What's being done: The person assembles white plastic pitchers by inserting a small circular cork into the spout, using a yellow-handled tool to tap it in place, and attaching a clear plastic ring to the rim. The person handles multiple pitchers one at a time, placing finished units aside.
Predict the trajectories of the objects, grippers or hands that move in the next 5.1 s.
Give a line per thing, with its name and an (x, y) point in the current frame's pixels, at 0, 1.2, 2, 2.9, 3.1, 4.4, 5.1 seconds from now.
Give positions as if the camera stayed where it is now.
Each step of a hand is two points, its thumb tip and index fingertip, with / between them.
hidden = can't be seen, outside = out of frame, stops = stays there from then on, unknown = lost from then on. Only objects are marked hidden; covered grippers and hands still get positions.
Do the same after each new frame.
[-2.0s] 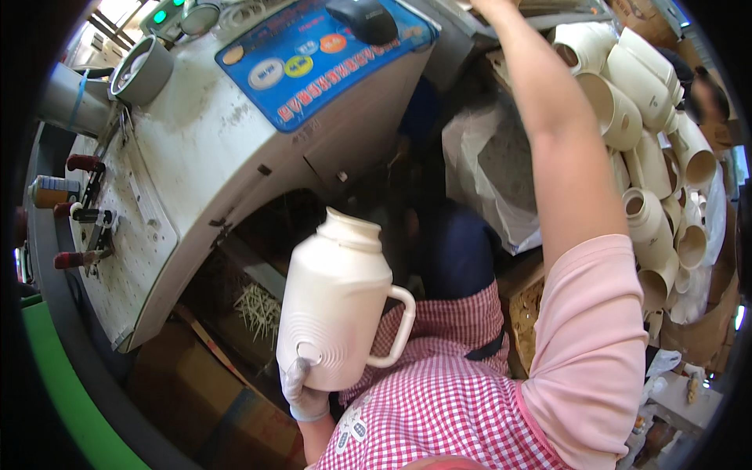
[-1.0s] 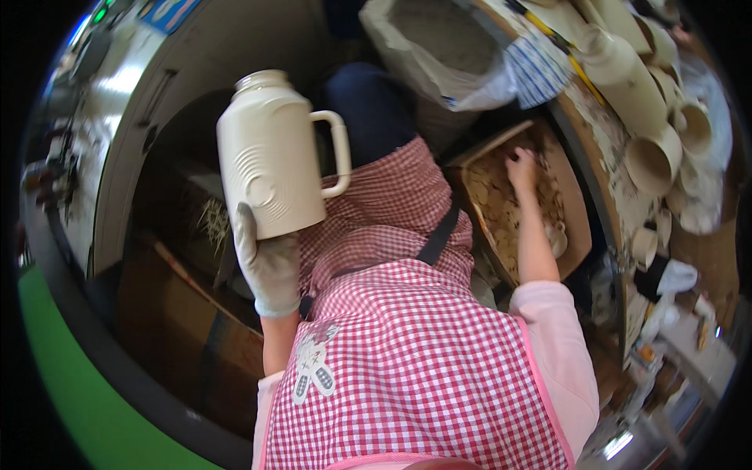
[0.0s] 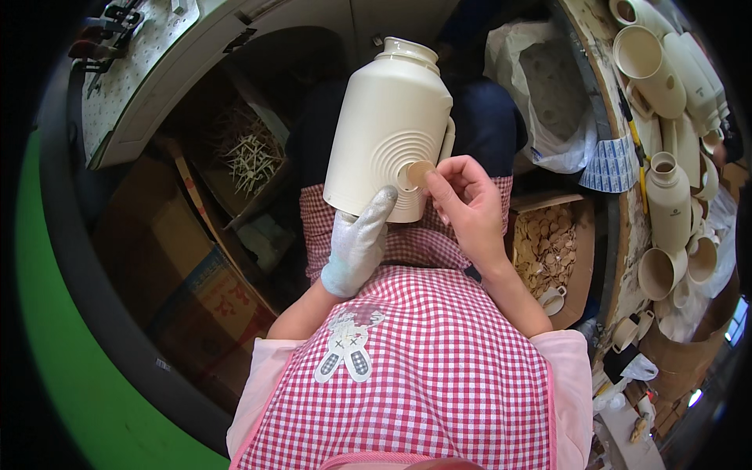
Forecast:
white plastic pitcher: (388, 135) (398, 142) (424, 147) (466, 177) (459, 183) (482, 191) (474, 192)
small round tan cork disc: (419, 174) (434, 190) (440, 213) (620, 167) (615, 176) hidden hidden
left hand: (390, 191)/(391, 165) (416, 205)/(414, 184) (395, 205)/(412, 186) (362, 175)/(387, 163) (355, 165)/(389, 161) (386, 207)/(404, 192) (385, 210)/(397, 195)
right hand: (429, 178)/(433, 173) (439, 186)/(441, 191) (456, 217)/(462, 215) (622, 181)/(594, 156) (619, 188)/(589, 163) (631, 185)/(613, 168) (624, 175)/(604, 167)

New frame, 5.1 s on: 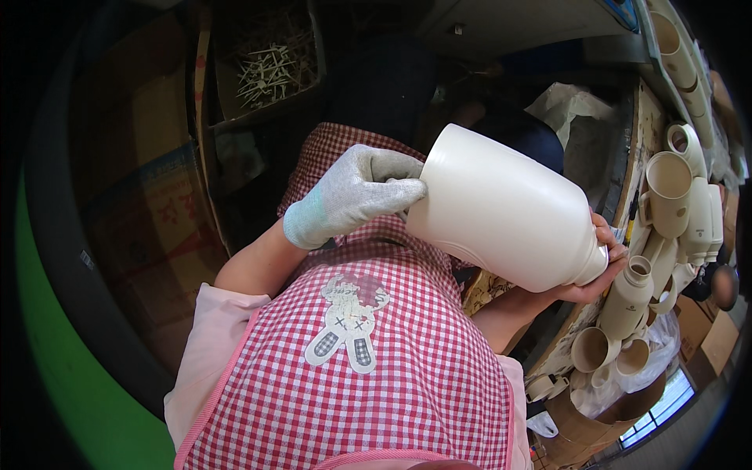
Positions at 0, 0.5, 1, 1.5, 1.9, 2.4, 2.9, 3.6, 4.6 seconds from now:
white plastic pitcher: (505, 211) (498, 205) (497, 202) (501, 198) (280, 63) (204, 182) (224, 253) (226, 283) (284, 443)
small round tan cork disc: hidden hidden hidden hidden (600, 178) (343, 11) hidden hidden hidden
left hand: (426, 187)/(430, 178) (434, 156)/(437, 168) (429, 144)/(436, 161) (424, 152)/(438, 166) (206, 128)/(226, 102) (177, 237)/(177, 214) (201, 300)/(195, 283) (203, 328)/(204, 314) (283, 431)/(287, 438)
right hand: (621, 261)/(610, 247) (612, 262)/(597, 236) (605, 255)/(597, 231) (609, 236)/(607, 204) (608, 186)/(593, 163) (346, 4)/(352, 12) (295, 21)/(281, 27) (219, 235)/(214, 233) outside

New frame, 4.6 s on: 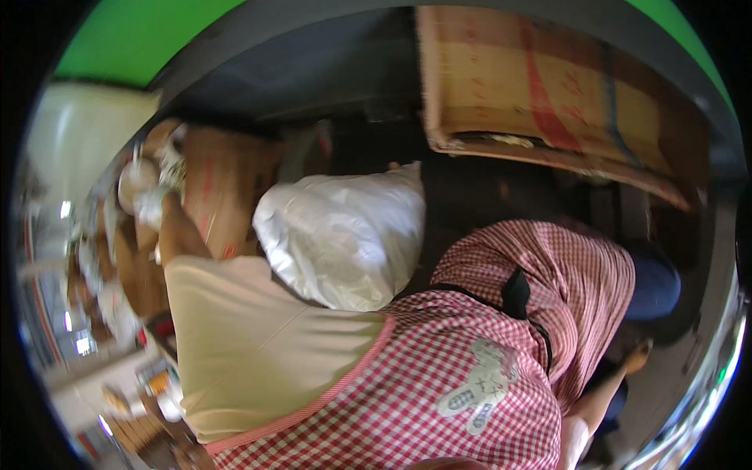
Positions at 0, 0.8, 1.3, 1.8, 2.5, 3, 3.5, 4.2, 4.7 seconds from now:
white plastic pitcher: hidden (593, 20) (630, 131) (623, 353) (638, 423) (622, 405) (617, 404) (650, 370) (677, 369)
clear plastic ring: hidden (618, 353) (608, 374) (621, 392) (641, 419) outside (569, 465) outside hidden
thin white plastic sprue: hidden hidden hidden (646, 411) (636, 411) (656, 373) (679, 356) (712, 323) (670, 355)
left hand: (158, 179)/(148, 186) (571, 39)/outside (601, 102)/(597, 89) (636, 315)/(640, 311) (622, 420)/(641, 410) (647, 379)/(643, 384) (637, 379)/(634, 371) (689, 350)/(682, 324) (654, 366)/(672, 360)
right hand: (648, 337)/(647, 340) (615, 356)/(611, 351) (610, 382)/(609, 372) (632, 406)/(635, 396) (632, 426)/(633, 418) outside/(571, 465) (571, 468)/(568, 460) outside outside

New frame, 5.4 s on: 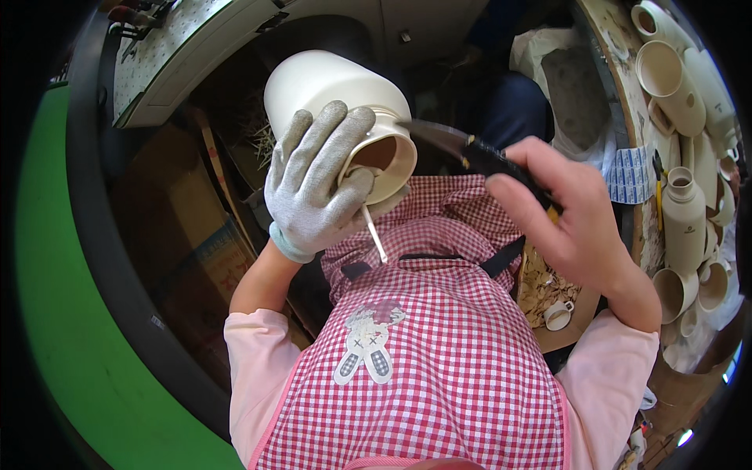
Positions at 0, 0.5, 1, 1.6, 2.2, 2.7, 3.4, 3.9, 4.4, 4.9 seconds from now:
white plastic pitcher: (335, 117) (351, 121) (336, 122) (168, 144) (329, 98) (350, 112) (371, 123) (397, 113) (378, 91) (392, 90)
small round tan cork disc: hidden hidden hidden hidden hidden (542, 120) hidden hidden (547, 94) (464, 116)
clear plastic ring: hidden hidden hidden hidden (619, 43) (513, 70) hidden hidden hidden hidden
yellow-and-black handled knife: (493, 162) (477, 207) (457, 221) (644, 132) (648, 141) (652, 153) stops
thin white plastic sprue: (372, 229) (413, 250) (372, 232) hidden hidden hidden hidden hidden hidden hidden
left hand: (402, 195)/(364, 183) (403, 204)/(393, 214) (383, 190)/(355, 186) (153, 141)/(108, 147) (355, 138)/(262, 59) (402, 163)/(324, 58) (411, 179)/(373, 88) (313, 124)/(303, 95) (369, 165)/(375, 129) (376, 137)/(383, 111)
right hand: (486, 181)/(489, 171) (449, 200)/(466, 221) (439, 197)/(446, 233) (653, 125)/(660, 125) (622, 41)/(617, 44) (550, 75)/(517, 51) (400, 171)/(377, 152) (476, 103)/(470, 114) (559, 82)/(546, 77) (482, 117)/(474, 102)

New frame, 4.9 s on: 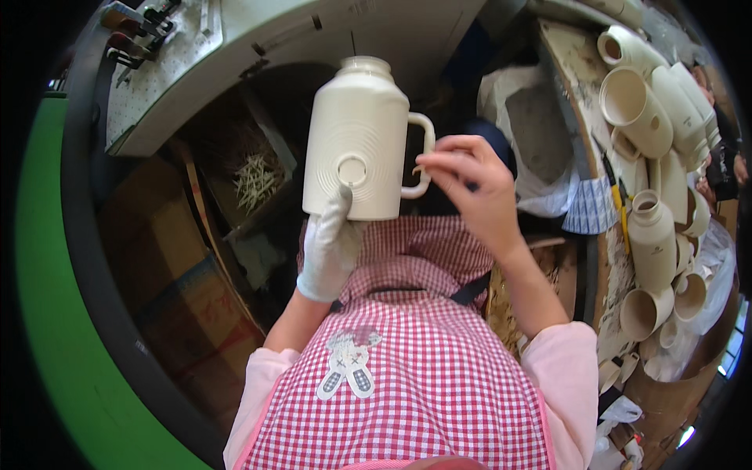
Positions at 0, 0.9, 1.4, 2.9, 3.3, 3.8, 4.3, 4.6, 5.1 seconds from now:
white plastic pitcher: (356, 143) (357, 141) (368, 149) (352, 132) (380, 146) (381, 148) (380, 158) (385, 168) (385, 169)
small round tan cork disc: (419, 168) (380, 184) (387, 201) (304, 150) (349, 170) (357, 174) (369, 161) (384, 171) (392, 167)
yellow-and-black handled knife: (613, 186) (613, 186) (613, 186) (611, 163) (434, 197) (401, 189) (453, 183) (423, 207) hidden
left hand: (340, 189)/(348, 162) (369, 210)/(371, 188) (373, 208)/(375, 187) (285, 163)/(301, 145) (334, 183)/(347, 162) (346, 187)/(352, 168) (377, 168)/(366, 153) (375, 187)/(377, 164) (377, 188)/(378, 167)
right hand: (436, 168)/(429, 154) (391, 190)/(393, 185) (393, 198)/(398, 199) (606, 157)/(610, 153) (432, 207)/(417, 172) (400, 210)/(386, 170) (445, 189)/(439, 158) (418, 200)/(403, 172) (425, 203)/(391, 167)

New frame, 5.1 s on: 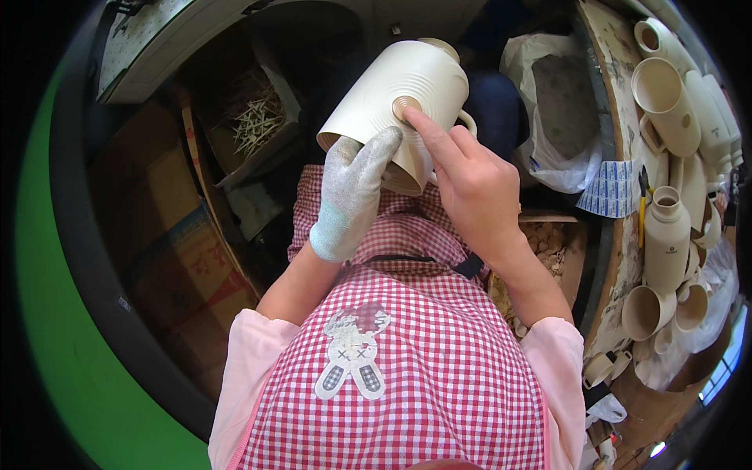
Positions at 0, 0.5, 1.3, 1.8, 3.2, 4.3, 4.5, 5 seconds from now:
small round tan cork disc: (407, 109) (415, 101) (348, 177) hidden hidden hidden hidden hidden
yellow-and-black handled knife: hidden hidden (559, 140) hidden (653, 141) hidden hidden hidden
left hand: (387, 130)/(390, 110) (396, 112)/(404, 103) (296, 116)/(301, 83) unknown
right hand: (440, 153)/(406, 106) (451, 133)/(449, 89) (539, 54)/(501, 37) (626, 112)/(631, 99) (472, 101)/(471, 90) (652, 111)/(644, 108) (612, 73)/(598, 70) (483, 57)/(480, 56)

